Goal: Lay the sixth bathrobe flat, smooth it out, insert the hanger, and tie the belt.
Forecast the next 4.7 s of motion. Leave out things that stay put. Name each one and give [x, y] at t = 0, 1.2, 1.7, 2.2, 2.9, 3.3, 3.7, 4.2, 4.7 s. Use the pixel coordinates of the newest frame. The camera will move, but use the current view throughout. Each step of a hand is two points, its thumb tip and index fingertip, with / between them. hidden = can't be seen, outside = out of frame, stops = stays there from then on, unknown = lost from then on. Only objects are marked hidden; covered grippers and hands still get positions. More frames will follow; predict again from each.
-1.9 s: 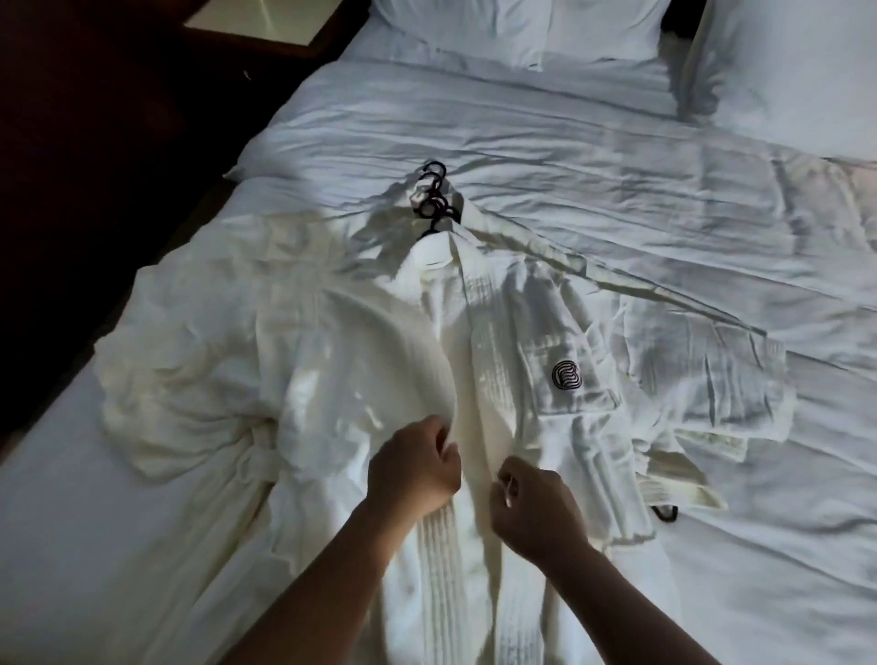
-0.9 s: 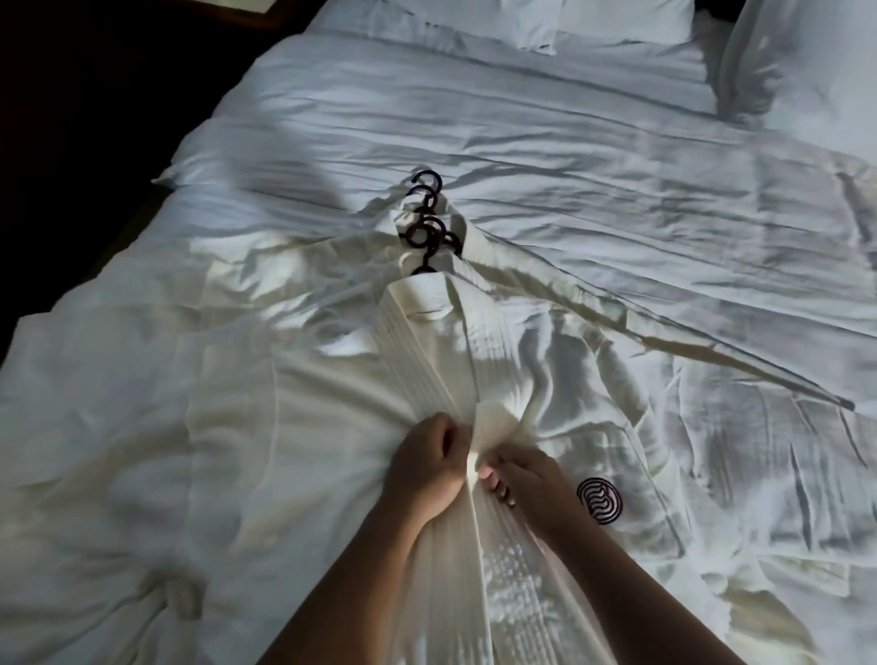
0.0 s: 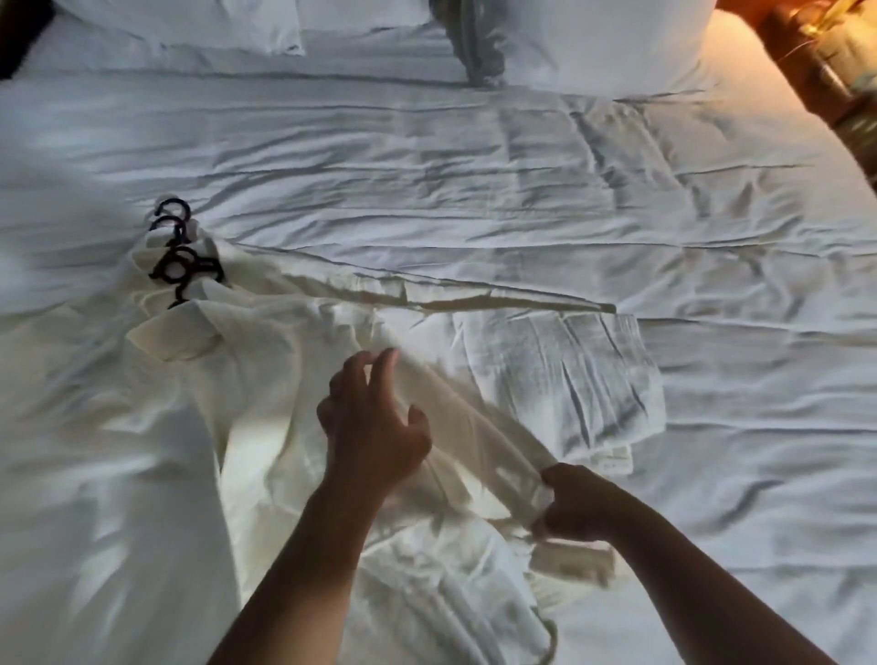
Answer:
white bathrobe: [302, 507] [308, 500] [310, 481] [309, 481] [310, 479] [304, 470] [306, 474] [310, 476] [305, 434]
left hand: [415, 414]/[394, 358] [413, 427]/[408, 368] [415, 421]/[394, 366] [416, 424]/[400, 370] [421, 423]/[405, 366] [425, 421]/[408, 366] [425, 422]/[410, 365] [425, 423]/[414, 371] [251, 335]/[259, 344]
right hand: [540, 529]/[535, 492] [586, 403]/[571, 393] [654, 355]/[683, 325] [655, 441]/[663, 405] [616, 310]/[618, 287] [605, 333]/[602, 309] [511, 356]/[508, 323] [400, 334]/[380, 314] [368, 312]/[374, 318]

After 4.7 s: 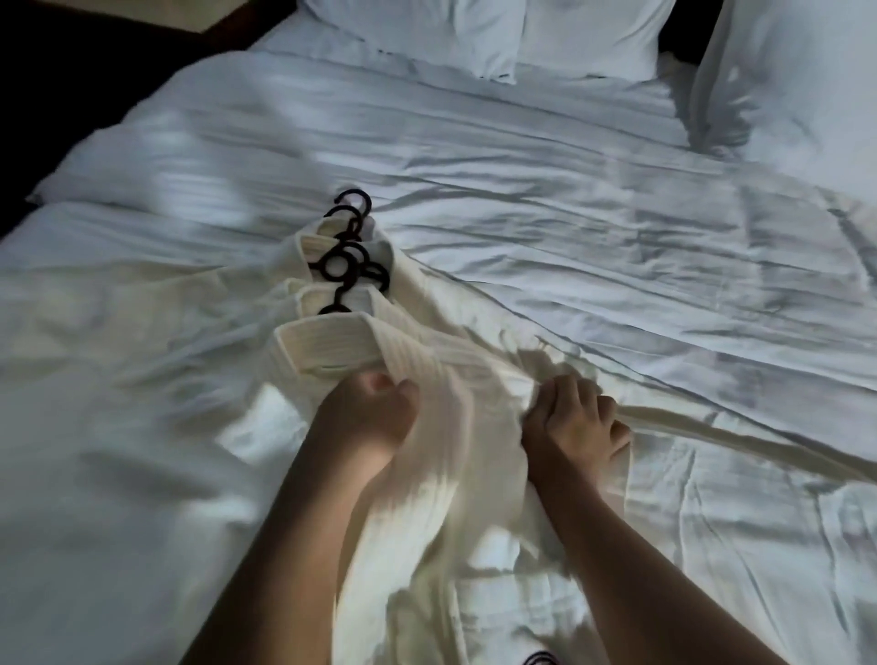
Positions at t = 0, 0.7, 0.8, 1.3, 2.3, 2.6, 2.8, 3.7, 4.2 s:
white bathrobe: [432, 535] [396, 541] [392, 544] [378, 560] [378, 529] [359, 538] [355, 537] [291, 579] [207, 586]
left hand: [414, 381]/[411, 390] [439, 394]/[413, 407] [418, 364]/[395, 392] [320, 402]/[300, 426] [315, 352]/[340, 347] [261, 371]/[269, 353] [297, 357]/[278, 369] [103, 444]/[69, 473] [108, 441]/[82, 462]
right hand: [549, 390]/[545, 396] [550, 391]/[552, 394] [550, 390]/[552, 394] [547, 389]/[553, 388] [461, 403]/[475, 373] [460, 402]/[475, 374] [462, 402]/[476, 373] [428, 366]/[441, 338] [192, 385]/[217, 404]

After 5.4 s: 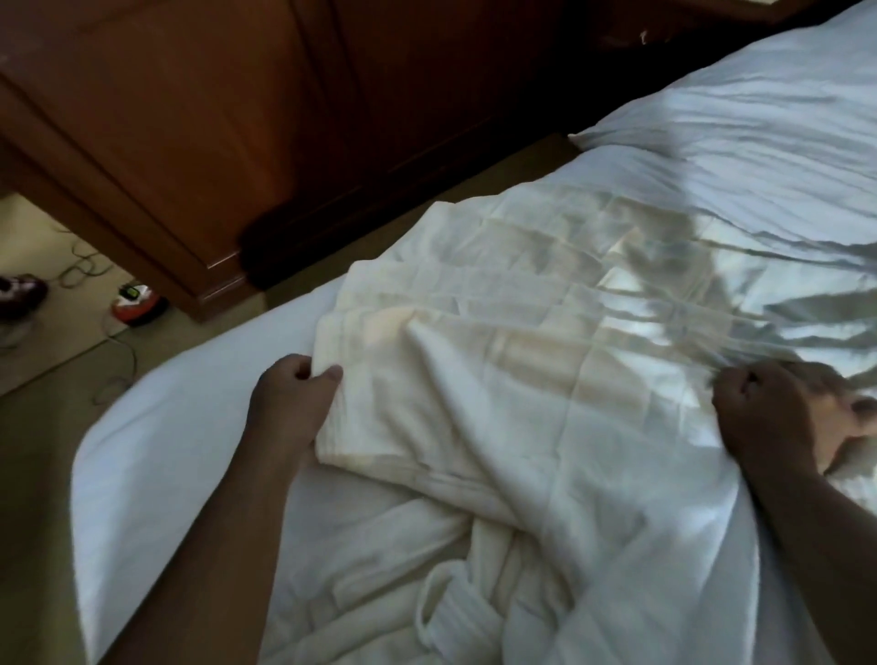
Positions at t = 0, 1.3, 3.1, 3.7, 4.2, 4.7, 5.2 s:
white bathrobe: [651, 528] [672, 552] hidden hidden hidden hidden hidden
left hand: [336, 368]/[326, 368] [422, 349]/[424, 327] outside unknown
right hand: [737, 386]/[753, 409] [753, 376]/[756, 393] unknown

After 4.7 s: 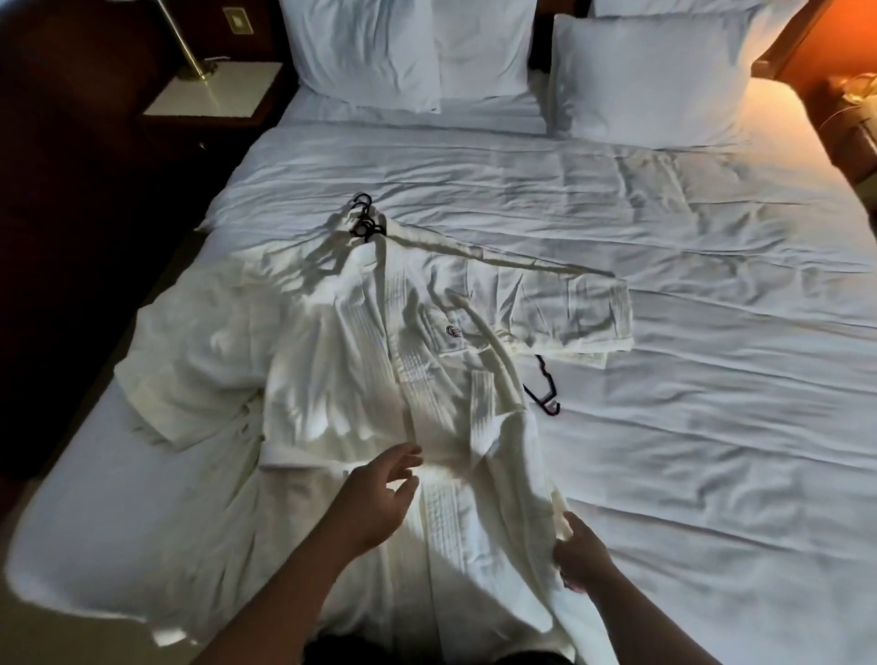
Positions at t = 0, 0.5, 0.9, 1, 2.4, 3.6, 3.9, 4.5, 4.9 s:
white bathrobe: [404, 432] [400, 412] [404, 411] [401, 413] [402, 439] [387, 619] [387, 619] [405, 446] [399, 449]
white bathrobe belt: [349, 463] [349, 463] [349, 463] [349, 463] [349, 463] [536, 400] [472, 371] [413, 446] [413, 446]
left hand: [413, 485]/[421, 458] [506, 494]/[501, 477] [508, 474]/[506, 478] [504, 476]/[505, 478] [484, 527]/[493, 507] [523, 464]/[507, 426] [441, 430]/[434, 414] [329, 572]/[268, 564] [300, 576]/[254, 569]
right hand: [565, 561]/[554, 520] [506, 511]/[493, 485] [525, 517]/[515, 496] [517, 512]/[516, 492] [547, 568]/[547, 552] [598, 384]/[588, 362] [566, 381]/[567, 363] [551, 575]/[552, 545] [546, 579]/[560, 580]

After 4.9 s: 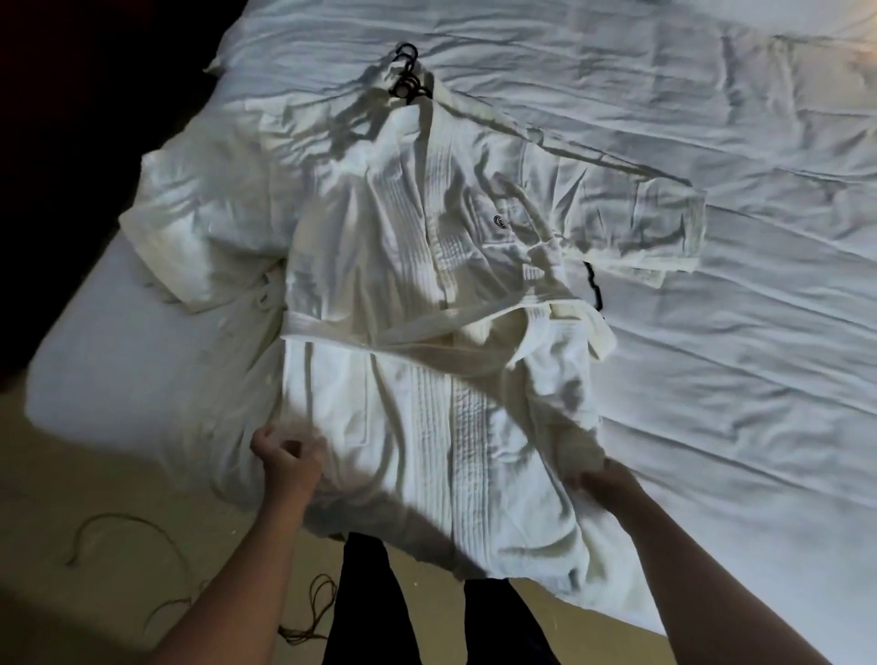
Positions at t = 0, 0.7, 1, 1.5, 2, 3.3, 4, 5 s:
white bathrobe: [441, 329] [435, 336] [435, 334] [437, 326] [420, 267] stops
white bathrobe belt: [449, 333] [449, 333] [449, 333] [449, 333] [449, 333] [471, 380] [534, 220] [480, 204]
left hand: [321, 445]/[273, 433] [296, 454]/[286, 453] [277, 489]/[278, 490] [276, 518]/[263, 515] [359, 481]/[348, 437] [434, 406]/[431, 417] [349, 184]/[359, 199] [379, 174]/[396, 126]
right hand: [570, 479]/[581, 482] [577, 492]/[580, 484] [614, 527]/[627, 525] [657, 567]/[666, 566] [589, 501]/[605, 452] [571, 359]/[570, 384] [542, 268]/[543, 189] [456, 208]/[437, 186]

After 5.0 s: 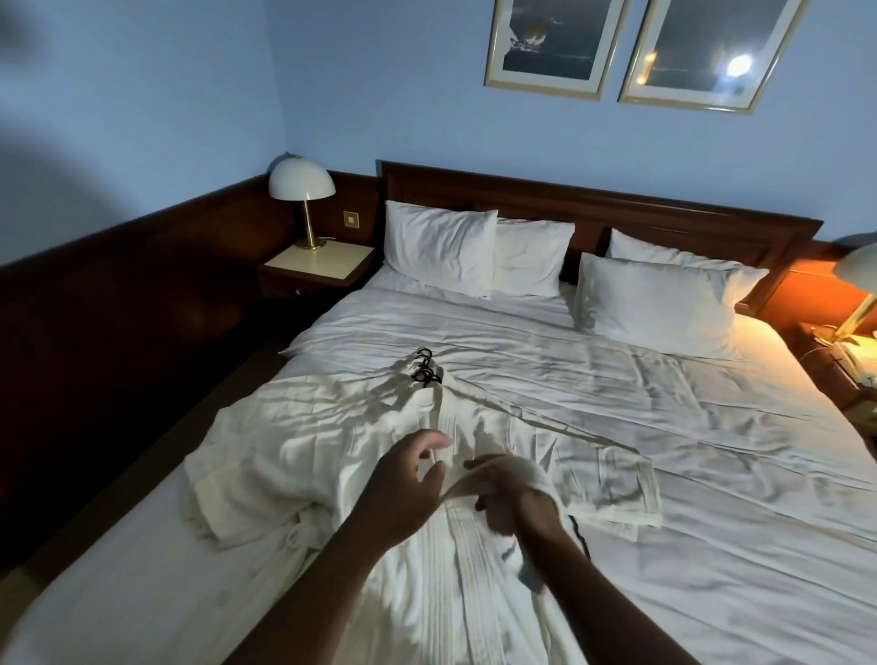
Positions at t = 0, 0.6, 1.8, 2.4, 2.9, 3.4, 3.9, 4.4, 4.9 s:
white bathrobe belt: [493, 477] [455, 515] [445, 547] [439, 533] [462, 464] [475, 491] [466, 516] [462, 512] [457, 496]
left hand: [444, 462]/[454, 440] [422, 531]/[439, 516] [335, 526]/[342, 529] [335, 475]/[336, 476] [483, 423]/[471, 439] [451, 517]/[445, 512] [454, 511]/[455, 514] [442, 468]/[456, 492] [414, 482]/[414, 493]
right hand: [481, 480]/[470, 467] [477, 574]/[461, 535] [574, 566]/[575, 569] [578, 543]/[579, 542] [463, 495]/[447, 478] [494, 459]/[479, 461] [482, 543]/[470, 511] [488, 565]/[467, 512] [487, 499]/[483, 498]

